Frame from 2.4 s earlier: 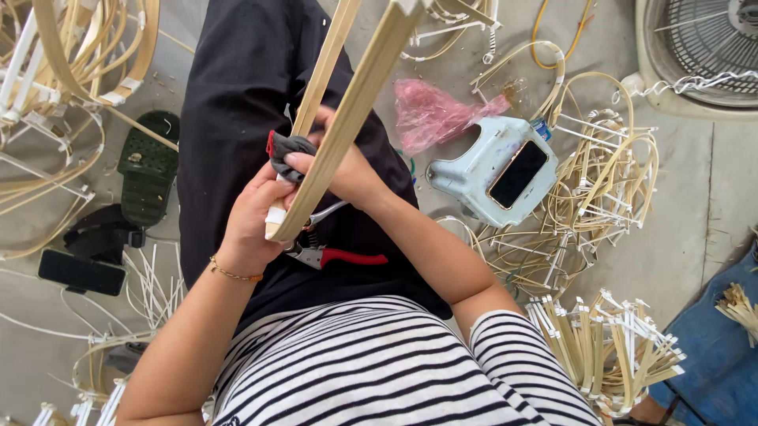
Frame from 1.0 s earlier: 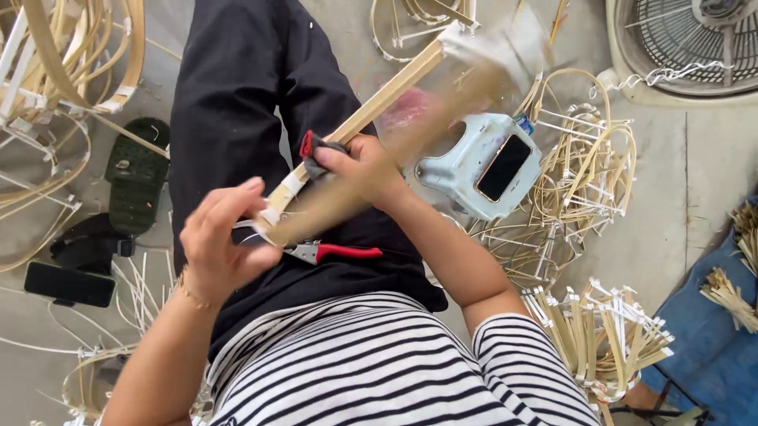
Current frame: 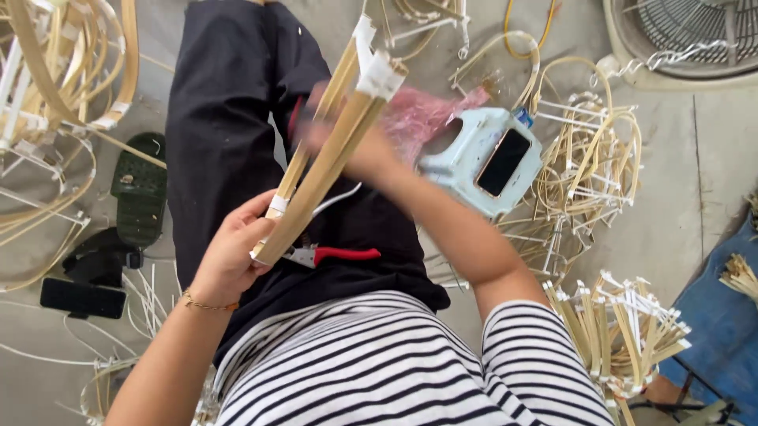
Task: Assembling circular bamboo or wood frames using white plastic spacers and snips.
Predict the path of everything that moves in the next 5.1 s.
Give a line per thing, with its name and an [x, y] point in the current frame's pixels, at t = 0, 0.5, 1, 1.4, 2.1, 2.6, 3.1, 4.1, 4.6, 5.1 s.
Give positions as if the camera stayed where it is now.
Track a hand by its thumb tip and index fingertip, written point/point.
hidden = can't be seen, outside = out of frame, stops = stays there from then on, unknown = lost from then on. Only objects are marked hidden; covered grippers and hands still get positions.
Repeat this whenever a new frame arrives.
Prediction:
U-shaped bamboo frame with white crossbars: [328, 142] [319, 143] [240, 107] [293, 136] [265, 126] [256, 182] [272, 148] [281, 210] [272, 221] [258, 201]
gray cloth with red edge: [303, 121] [288, 137] [392, 147] stops
left hand: [276, 218]/[293, 190] [274, 196]/[287, 171] [160, 76]/[155, 57] [281, 157]/[263, 95] [153, 118]/[166, 119] [238, 195]/[234, 205] [230, 173]/[229, 188] [180, 169]/[184, 150] [168, 156]/[184, 154] [144, 168]/[156, 155]
right hand: [324, 93]/[331, 61] [321, 100]/[321, 79] [501, 30]/[507, 4] [335, 137]/[332, 99] [351, 118]/[335, 101] [307, 184]/[316, 191] [343, 144]/[337, 139] [385, 176]/[371, 181] [355, 243]/[348, 224] [337, 214]/[335, 191]

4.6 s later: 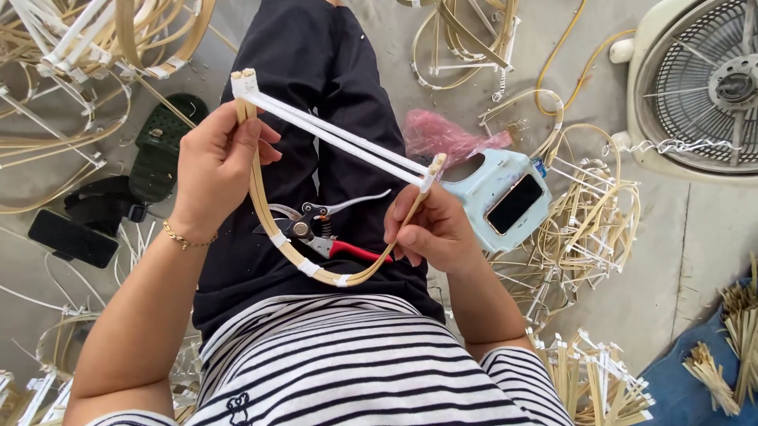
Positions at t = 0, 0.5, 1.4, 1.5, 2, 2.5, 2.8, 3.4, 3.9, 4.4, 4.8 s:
U-shaped bamboo frame with white crossbars: [332, 195] [321, 175] [291, 276] [307, 261] [247, 217] [245, 232] [245, 235] [243, 205] [224, 249] [269, 305] [262, 298]
red-handled pruning shears: [320, 231] [320, 231] [320, 231] [320, 231] [320, 231] [320, 231] [320, 231] [320, 231] [369, 218] [375, 212] [367, 209]
left hand: [255, 117]/[265, 119] [233, 121]/[244, 112] [371, 177]/[384, 154] [367, 159]/[377, 145] [342, 202]/[349, 187] [345, 263]/[341, 244] [344, 268]/[339, 251] [318, 185]/[325, 147] [230, 99]/[248, 79] [313, 185]/[328, 179] [319, 189]/[331, 188]
right hand: [407, 230]/[400, 214] [387, 205]/[388, 185] [346, 188]/[330, 182] [342, 190]/[328, 176] [358, 199]/[370, 225] [363, 256]/[376, 277] [355, 260]/[370, 277] [356, 254]/[359, 201] [398, 241]/[394, 211] [389, 264]/[373, 195] [377, 249]/[369, 194]

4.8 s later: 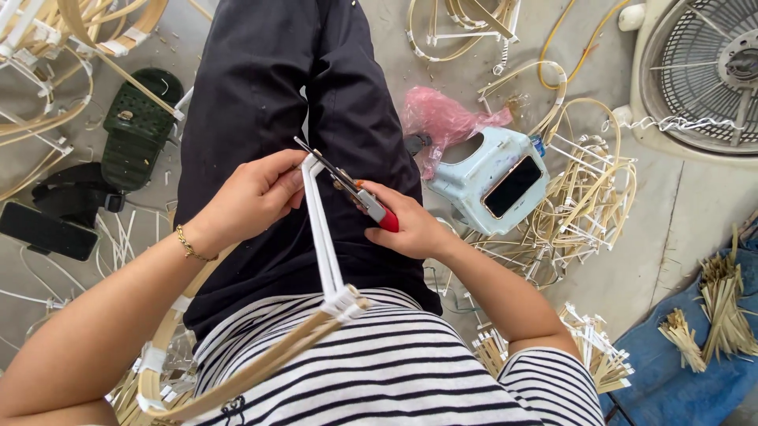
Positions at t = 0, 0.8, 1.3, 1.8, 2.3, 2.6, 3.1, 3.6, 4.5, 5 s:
U-shaped bamboo frame with white crossbars: hidden [455, 28] [455, 28] [398, 30] [340, 127] [340, 144] [343, 167] [346, 169] [350, 163] [347, 145]
red-handled pruning shears: [359, 193] [316, 224] stops
left hand: [305, 176]/[318, 173] [160, 79]/[97, 36] [279, 105]/[265, 71] [276, 90]/[267, 72] [349, 185]/[356, 130] [314, 147]/[309, 92] [330, 176]/[329, 138] [318, 172]/[318, 147] [308, 153]/[306, 129] [333, 241]/[321, 223]
right hand: [371, 236]/[361, 177] [378, 165]/[375, 124] [392, 74]/[402, 58] [429, 102]/[434, 77] [403, 177]/[415, 115] [394, 162]/[392, 117] [391, 185]/[392, 145] [393, 183]/[389, 145] [396, 172]/[397, 133] [474, 116]/[443, 134]

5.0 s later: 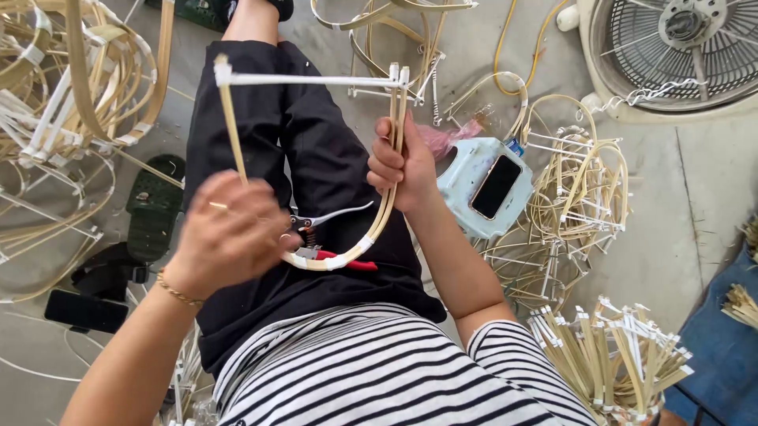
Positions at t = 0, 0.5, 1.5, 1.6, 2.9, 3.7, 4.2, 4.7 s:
U-shaped bamboo frame with white crossbars: [314, 166] [294, 180] [194, 264] [203, 273] [240, 321] [247, 303] [272, 304] [261, 242]
red-handled pruning shears: [314, 240] [314, 240] [319, 221] [325, 213] [337, 215] [327, 206] [363, 235] [379, 183]
left hand: [298, 235]/[283, 220] [231, 150]/[214, 128] [157, 149]/[209, 140] [183, 163]/[223, 158] [274, 202]/[274, 229] [277, 198]/[277, 225] [324, 220]/[317, 244] [238, 160]/[243, 165]
right hand: [410, 114]/[385, 133] [403, 152]/[385, 180] [343, 238]/[332, 197] [348, 234]/[341, 190] [360, 255]/[326, 192] [343, 231]/[328, 197] [378, 272]/[365, 241] [371, 229]/[360, 202]

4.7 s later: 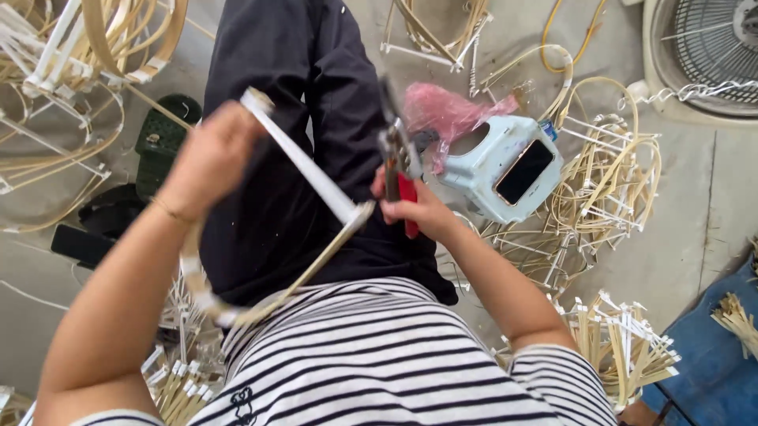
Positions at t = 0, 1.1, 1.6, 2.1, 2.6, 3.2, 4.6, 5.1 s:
U-shaped bamboo frame with white crossbars: [272, 213] [256, 275] [250, 281] [245, 286] [250, 293] [238, 259] [243, 97] [252, 101]
red-handled pruning shears: [399, 160] [375, 162] [377, 170] [373, 160] [361, 179] [369, 151] [449, 106] [440, 103]
left hand: [253, 123]/[258, 128] [299, 163]/[308, 179] [297, 167]/[304, 184] [294, 166]/[308, 189] [306, 175]/[309, 203] [302, 170]/[309, 194] [284, 184]/[296, 157] [291, 177]/[307, 148]
right hand: [387, 209]/[378, 179] [387, 211]/[381, 167] [377, 210]/[370, 174] [387, 222]/[365, 161] [380, 236]/[361, 166] [375, 191]/[367, 163] [431, 150]/[430, 134] [424, 139]/[432, 129]

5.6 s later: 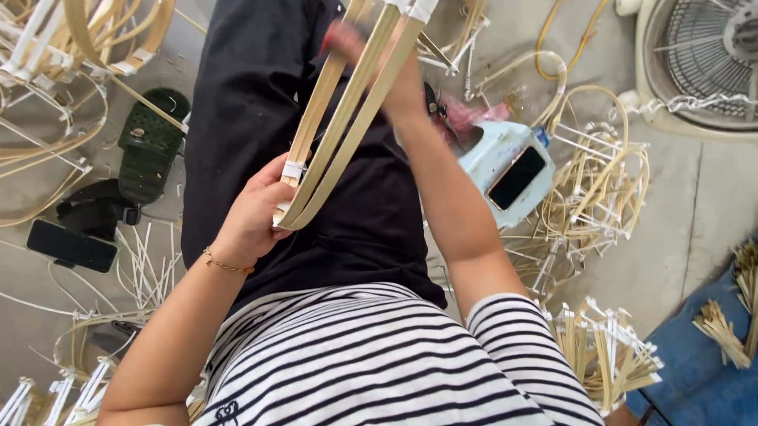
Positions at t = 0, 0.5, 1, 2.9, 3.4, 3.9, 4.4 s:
U-shaped bamboo frame with white crossbars: [349, 106] [333, 105] [338, 134] [225, 56] [185, 19] outside outside
U-shaped bamboo frame with white crossbars: hidden hidden hidden [441, 12] [441, 12] [440, 20] [381, 23]
gray cloth with red edge: [338, 39] [304, 113] [320, 88] [351, 105] [416, 123] [416, 123] hidden
left hand: [295, 192]/[311, 152] [294, 189]/[311, 157] [282, 204]/[296, 166] [205, 120]/[192, 104] [220, 135]/[172, 98] [253, 141]/[232, 101] [219, 93]/[220, 82]
right hand: [318, 66]/[364, 10] [291, 130]/[304, 103] [311, 83]/[344, 52] [343, 115]/[350, 86] [422, 80]/[433, 59] [483, 20]/[485, 46] [473, 83]/[481, 76]

